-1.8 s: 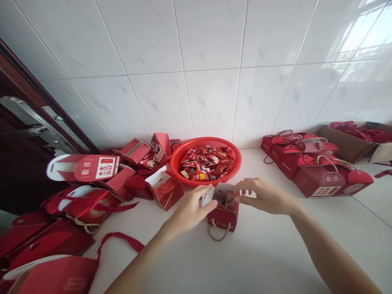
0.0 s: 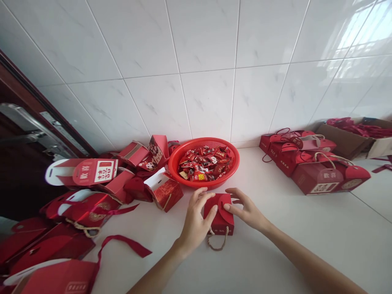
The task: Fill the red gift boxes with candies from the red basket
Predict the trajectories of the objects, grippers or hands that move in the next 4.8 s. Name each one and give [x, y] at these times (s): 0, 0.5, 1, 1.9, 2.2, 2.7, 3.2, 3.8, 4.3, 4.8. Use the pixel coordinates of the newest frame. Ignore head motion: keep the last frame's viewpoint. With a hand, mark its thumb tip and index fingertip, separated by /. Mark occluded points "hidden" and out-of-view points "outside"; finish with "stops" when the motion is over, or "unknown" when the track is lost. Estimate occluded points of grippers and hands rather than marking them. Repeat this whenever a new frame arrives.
red gift box with tan rope handles: [220, 215] [224, 221] [219, 221] [219, 225] [221, 226] [233, 216] [315, 214] [364, 194] [365, 196] [367, 200]
left hand: [213, 204]/[215, 195] [219, 215]/[223, 204] [201, 215]/[200, 198] [188, 215]/[192, 206] [192, 208]/[200, 199] [229, 192]/[235, 178] [203, 208]/[207, 200] [198, 216]/[202, 203] [186, 221]/[191, 208] [142, 190]/[143, 183]
right hand: [224, 204]/[224, 193] [229, 193]/[223, 192] [228, 204]/[222, 198] [240, 191]/[237, 183] [236, 189]/[231, 178] [231, 191]/[221, 175] [330, 186]/[328, 172] [391, 163]/[391, 159] unknown

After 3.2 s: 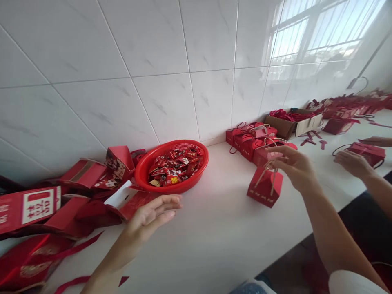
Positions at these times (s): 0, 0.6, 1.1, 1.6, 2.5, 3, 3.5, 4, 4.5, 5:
red gift box with tan rope handles: [265, 185] [294, 163] [291, 163] [284, 165] stops
red gift box with gold emblem and red cords: [94, 214] [94, 214] [94, 214] [92, 223] [64, 263] [194, 210] [200, 218] [182, 216] [180, 217] [188, 217]
left hand: [174, 209]/[180, 201] [171, 219]/[176, 206] [159, 228]/[164, 215] [101, 213]/[101, 206] [46, 252]/[47, 244] [187, 229]/[196, 230] [197, 227]/[205, 230] [188, 223]/[190, 203] [180, 222]/[189, 198] [184, 219]/[190, 189]
right hand: [270, 162]/[268, 152] [303, 138]/[303, 135] unknown

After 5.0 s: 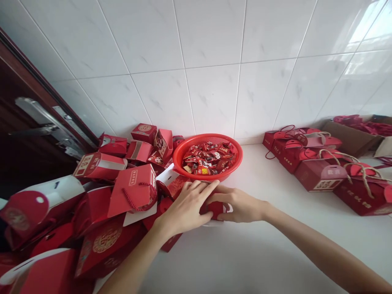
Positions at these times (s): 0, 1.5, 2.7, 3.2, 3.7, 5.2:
red gift box with gold emblem and red cords: [214, 208] [221, 209] stops
handful of red wrapped candies: hidden hidden [230, 146] [219, 146] [221, 149] hidden
left hand: [210, 210]/[221, 183] [212, 204]/[211, 190] [215, 169]/[218, 166] [218, 171]/[222, 170] [210, 162]/[210, 156] [215, 163]/[217, 172]
right hand: [218, 217]/[207, 208] [239, 193]/[231, 189] [226, 138]/[228, 140] [216, 151]/[220, 147] [220, 143]/[225, 148] unknown

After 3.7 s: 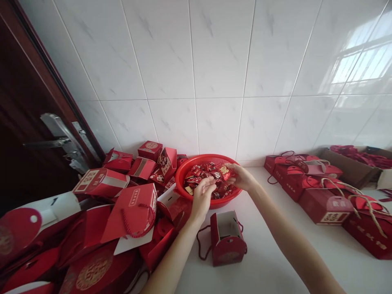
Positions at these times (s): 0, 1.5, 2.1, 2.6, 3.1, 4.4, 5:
handful of red wrapped candies: [226, 172] hidden [230, 175] [232, 176] [233, 175] [231, 175] [235, 174]
bunch of red candy packets: hidden hidden [208, 185] [209, 185] [212, 177] stops
left hand: [215, 184]/[214, 178] [220, 187]/[222, 197] [210, 189]/[209, 180] [211, 189]/[212, 191] [213, 183]/[213, 173] [213, 180]/[219, 166] [211, 180]/[215, 169]

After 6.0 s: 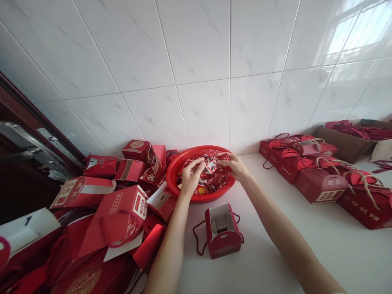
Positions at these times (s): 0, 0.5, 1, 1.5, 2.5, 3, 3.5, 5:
red gift box with gold emblem and red cords: [223, 233] [223, 233] [223, 233] [223, 233] [223, 233] [223, 233] [218, 224] [207, 173]
handful of red wrapped candies: [223, 163] [226, 171] [221, 217] hidden hidden hidden hidden hidden
bunch of red candy packets: [205, 167] [208, 193] [185, 211] [203, 195] [206, 189] [224, 207] [217, 218] hidden
left hand: [204, 162]/[205, 159] [211, 196]/[214, 183] [185, 212]/[189, 191] [209, 200]/[212, 181] [206, 191]/[212, 177] [210, 199]/[212, 201] [195, 209]/[204, 207] [161, 158]/[164, 152]
right hand: [216, 163]/[218, 157] [218, 169]/[223, 165] [208, 207]/[218, 206] [213, 203]/[209, 192] [213, 199]/[210, 192] [226, 207]/[226, 208] [229, 212]/[222, 211] [216, 161]/[207, 155]

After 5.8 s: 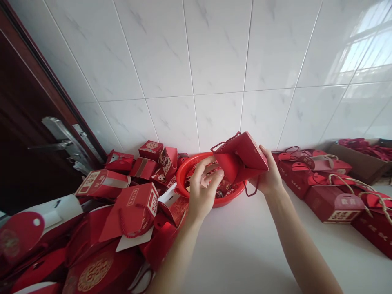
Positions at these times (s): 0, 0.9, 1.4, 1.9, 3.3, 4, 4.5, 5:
red gift box with gold emblem and red cords: [241, 159] [247, 168] [247, 173] [243, 177] [240, 171] [240, 174] [242, 173] [247, 178]
left hand: [222, 169]/[218, 159] [235, 178]/[227, 166] [238, 182]/[228, 167] [233, 181]/[239, 176] [220, 173]/[224, 160] [232, 182]/[226, 167] [234, 180]/[216, 153] [245, 191]/[221, 154]
right hand: [257, 144]/[245, 151] [274, 142]/[245, 145] unknown

